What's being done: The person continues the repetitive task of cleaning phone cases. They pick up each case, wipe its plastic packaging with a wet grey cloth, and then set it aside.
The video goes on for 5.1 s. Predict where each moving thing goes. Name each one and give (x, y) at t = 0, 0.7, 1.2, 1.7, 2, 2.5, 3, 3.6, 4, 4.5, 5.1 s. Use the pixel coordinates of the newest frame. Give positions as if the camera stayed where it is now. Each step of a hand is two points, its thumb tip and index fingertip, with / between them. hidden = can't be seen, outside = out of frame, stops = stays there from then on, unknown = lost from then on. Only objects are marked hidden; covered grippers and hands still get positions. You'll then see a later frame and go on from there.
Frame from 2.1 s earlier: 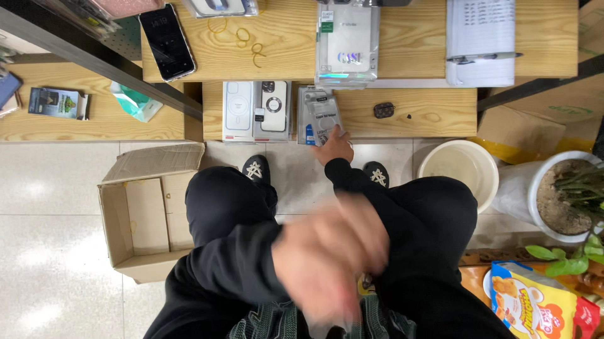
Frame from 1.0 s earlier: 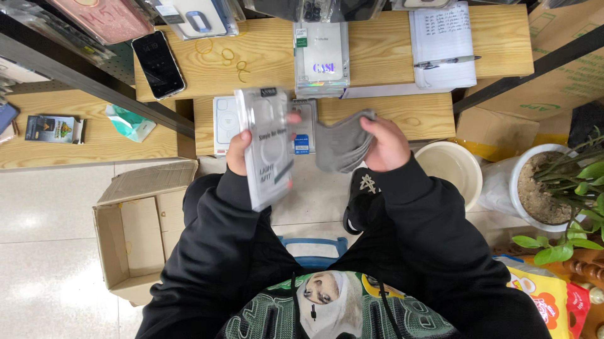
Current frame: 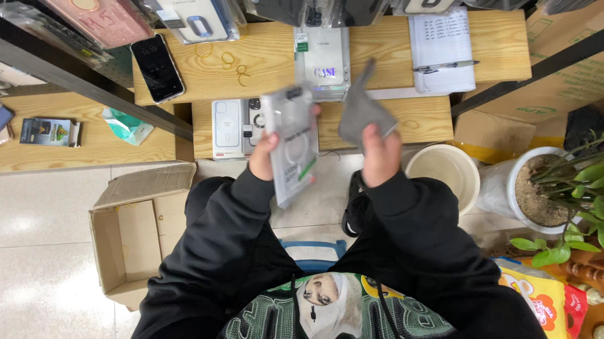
clear phone case in plastic box: (292, 144) (303, 174) (271, 132) (319, 168) (312, 173) (278, 132) (282, 127) (334, 156) (304, 143) (305, 158) (261, 127)
grey cloth: (363, 113) (323, 137) (288, 189) (341, 135) (324, 135) (293, 179) (338, 151) (348, 133) (332, 138) (355, 132) (323, 184)
left hand: (280, 142)/(300, 103) (280, 136)/(305, 125) (218, 110)/(277, 88) (304, 140)/(327, 118) (305, 147)/(320, 127) (234, 112)/(286, 96) (282, 138)/(261, 84) (340, 203)/(323, 128) (307, 185)/(282, 105) (265, 124)/(284, 110) (218, 107)/(241, 97)
right hand: (369, 132)/(365, 109) (303, 193)/(291, 147) (302, 241)/(268, 209) (352, 166)/(326, 112) (315, 185)/(306, 138) (293, 232)/(266, 198) (356, 144)/(330, 137) (358, 153)/(342, 110) (334, 144)/(329, 118) (368, 140)/(346, 108) (340, 206)/(306, 179)

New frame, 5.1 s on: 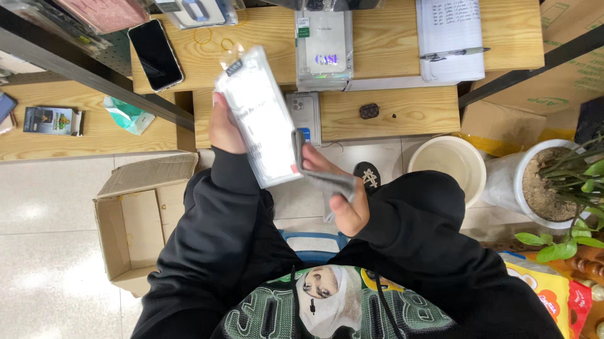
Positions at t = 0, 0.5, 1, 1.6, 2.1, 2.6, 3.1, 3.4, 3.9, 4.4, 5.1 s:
clear phone case in plastic box: (261, 118) (321, 156) (268, 115) (268, 107) (317, 134) (276, 123) (252, 105) (285, 117) (293, 117) (230, 109) (260, 121)
grey cloth: (323, 177) (370, 127) (328, 172) (347, 143) (326, 138) (297, 174) (306, 179) (352, 134) (304, 145) (295, 178) (309, 145)
left hand: (217, 97)/(241, 87) (292, 116)/(305, 113) (227, 89)/(255, 80) (248, 116)/(264, 77) (321, 144)/(308, 100) (271, 114)/(256, 82) (238, 93)/(224, 76) (293, 113)/(261, 81) (286, 116)/(279, 91) (192, 86)/(213, 76) (225, 108)/(253, 96)
right hand: (340, 200)/(306, 172) (389, 150)/(361, 103) (348, 200)/(313, 164) (378, 122)/(372, 124) (318, 180)/(316, 137) (294, 212)/(283, 179) (311, 190)/(293, 175) (359, 136)/(338, 134) (304, 187)/(291, 153) (305, 198)/(290, 177) (287, 189)/(287, 152)

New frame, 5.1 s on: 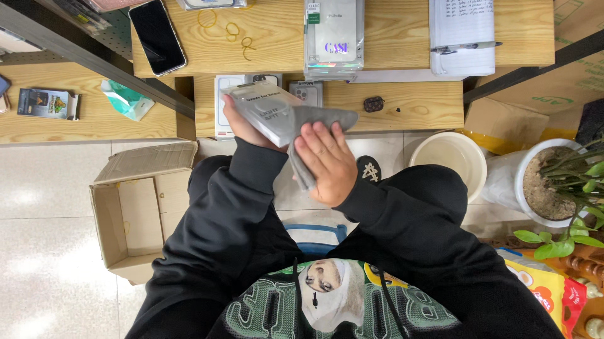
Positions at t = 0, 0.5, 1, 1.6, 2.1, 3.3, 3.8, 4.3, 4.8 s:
clear phone case in plastic box: (264, 111) (246, 106) (248, 123) (298, 128) (323, 128) (285, 102) (312, 129) (304, 116) (278, 104)
grey cloth: (316, 137) (325, 141) (328, 155) (355, 122) (364, 124) (347, 136) (365, 124) (361, 126) (344, 130)
left hand: (230, 96)/(257, 86) (193, 103)/(228, 73) (235, 163)/(215, 98) (285, 165)/(283, 84) (336, 159)/(329, 106) (306, 125)/(290, 81) (330, 157)/(336, 113) (322, 140)/(316, 97) (309, 118)/(296, 86)
right hand: (292, 181)/(293, 144) (338, 131)/(333, 123) (345, 150)/(323, 129) (380, 111)/(366, 107) (383, 140)/(357, 96) (368, 148)/(353, 130) (382, 131)/(348, 97) (383, 134)/(357, 109) (352, 145)/(333, 120)

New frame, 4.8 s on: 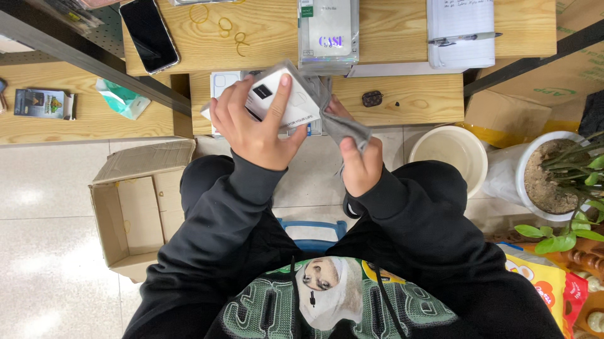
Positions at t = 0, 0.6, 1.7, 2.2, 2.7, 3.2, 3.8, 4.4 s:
clear phone case in plastic box: (272, 102) (277, 103) (324, 147) (326, 150) (302, 129) (269, 97) (301, 124) (282, 99)
grey cloth: (340, 127) (340, 133) (376, 127) (372, 123) (354, 116) (340, 134) (344, 112) (342, 137)
left hand: (304, 115)/(288, 83) (307, 119)/(290, 82) (327, 192)/(332, 118) (332, 193)/(336, 122) (327, 153)/(332, 113) (310, 121)/(275, 77) (340, 148)/(318, 101) (308, 118)/(262, 73)
right hand: (347, 142)/(328, 117) (348, 147)/(330, 121) (403, 134)/(356, 107) (398, 128)/(360, 101) (357, 130)/(344, 93) (354, 143)/(341, 127) (345, 137)/(331, 99) (353, 147)/(329, 121)

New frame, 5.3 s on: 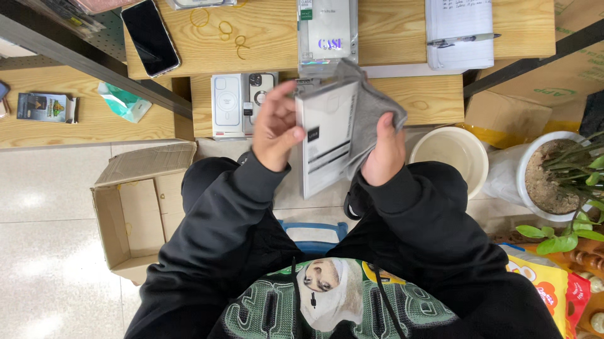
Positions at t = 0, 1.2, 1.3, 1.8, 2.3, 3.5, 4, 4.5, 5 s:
clear phone case in plastic box: (327, 134) (281, 108) (266, 103) (321, 139) (311, 158) (335, 141) (298, 125) (295, 126) (308, 137)
grey cloth: (374, 111) (297, 170) (293, 179) (341, 106) (323, 125) (351, 120) (330, 138) (357, 124) (315, 131)
left hand: (304, 132)/(297, 90) (234, 91)/(280, 67) (219, 86)/(266, 63) (300, 120)/(309, 82) (289, 122)/(307, 97) (346, 175)/(321, 99) (294, 151)/(287, 84) (259, 108)/(284, 95) (284, 101)/(314, 101)
right hand: (394, 127)/(385, 102) (298, 223)/(264, 192) (302, 230)/(265, 202) (334, 149)/(329, 98) (305, 175)/(291, 136) (362, 149)/(344, 94) (329, 145)/(327, 113) (366, 144)/(350, 102) (299, 188)/(278, 149)

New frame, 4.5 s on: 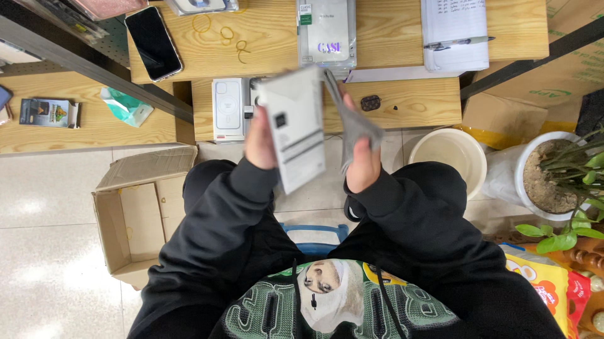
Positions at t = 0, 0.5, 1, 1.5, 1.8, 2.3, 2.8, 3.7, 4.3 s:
clear phone case in plastic box: (293, 129) (307, 139) (259, 102) (260, 108) (277, 113) (254, 110) (316, 137) (279, 94) (318, 55)
grey cloth: (354, 124) (313, 132) (286, 171) (324, 167) (289, 171) (325, 139) (359, 111) (329, 144) (346, 130)
left hand: (259, 111)/(283, 99) (283, 104)/(312, 104) (211, 86)/(273, 72) (216, 91)/(238, 76) (236, 100)/(254, 86) (208, 92)/(253, 73) (285, 128)/(307, 87) (311, 127)/(240, 65) (314, 68)/(291, 39)
right hand: (364, 144)/(347, 104) (298, 188)/(278, 150) (296, 216)/(269, 188) (340, 196)/(305, 152) (290, 205)/(277, 164) (341, 139)/(329, 119) (362, 119)/(349, 85) (343, 131)/(345, 145) (343, 103)/(346, 97)

